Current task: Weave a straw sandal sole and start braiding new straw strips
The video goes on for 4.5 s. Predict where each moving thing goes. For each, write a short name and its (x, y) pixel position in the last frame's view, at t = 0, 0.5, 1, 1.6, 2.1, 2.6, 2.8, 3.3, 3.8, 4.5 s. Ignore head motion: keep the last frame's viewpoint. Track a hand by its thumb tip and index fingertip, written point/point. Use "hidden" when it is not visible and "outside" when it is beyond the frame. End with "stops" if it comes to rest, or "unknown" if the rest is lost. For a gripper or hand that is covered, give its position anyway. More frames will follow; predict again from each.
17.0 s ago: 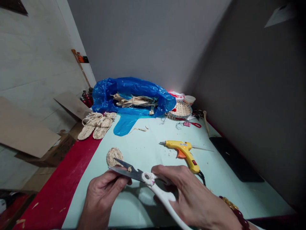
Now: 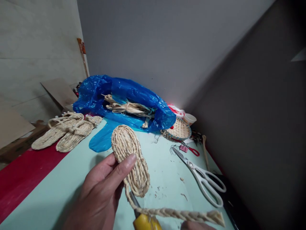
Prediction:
yellow hot glue gun: hidden hidden (203, 162) (185, 163) (186, 167) stops
woven straw sandal sole: (131, 161) (126, 158) (125, 159) (137, 158) (139, 157) (144, 166) (146, 169) (152, 177) (158, 181) (155, 177)
left hand: (139, 152)/(132, 141) (131, 154)/(125, 147) (127, 157)/(130, 151) (144, 161)/(141, 155) (151, 163)/(146, 151) (155, 170)/(151, 155) (159, 179)/(150, 155) (167, 189)/(153, 158) (171, 183)/(162, 165) (167, 184)/(160, 168)

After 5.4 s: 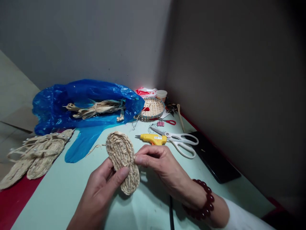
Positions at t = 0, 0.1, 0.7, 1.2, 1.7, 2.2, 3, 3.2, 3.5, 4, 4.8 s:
woven straw sandal sole: (123, 162) (125, 164) (125, 165) (108, 156) (120, 162) (127, 164) (131, 175) (131, 173) (134, 165) (139, 157) (145, 154)
left hand: (133, 161)/(132, 152) (132, 160)/(133, 151) (130, 162)/(134, 147) (113, 153)/(119, 143) (127, 159)/(129, 146) (136, 161)/(137, 149) (138, 185)/(140, 192) (139, 186)/(143, 187) (136, 179)/(145, 182) (141, 175)/(145, 186) (131, 167)/(145, 166)
right hand: (131, 158)/(134, 163) (131, 160)/(137, 165) (139, 149)/(139, 152) (149, 137)/(159, 152) (135, 155)/(132, 157) (133, 162)/(137, 168) (136, 175)/(123, 157) (135, 178)/(124, 161) (137, 166)/(127, 152) (143, 159)/(132, 146) (153, 154)/(138, 138)

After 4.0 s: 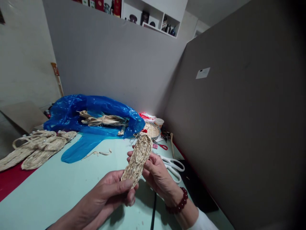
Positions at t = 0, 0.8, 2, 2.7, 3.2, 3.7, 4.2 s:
woven straw sandal sole: (138, 161) (143, 159) (119, 145) (127, 153) (127, 153) (129, 153) (124, 149)
left hand: (136, 176)/(138, 186) (131, 167)/(140, 170) (123, 159)/(121, 158) (129, 166)/(129, 161) (131, 170)/(130, 172) (133, 170)/(132, 178) (130, 166)/(126, 177)
right hand: (142, 161)/(134, 152) (150, 157)/(139, 147) (136, 161)/(139, 178) (123, 181)/(127, 173) (127, 176)/(131, 176) (135, 170)/(134, 174) (133, 162)/(130, 171)

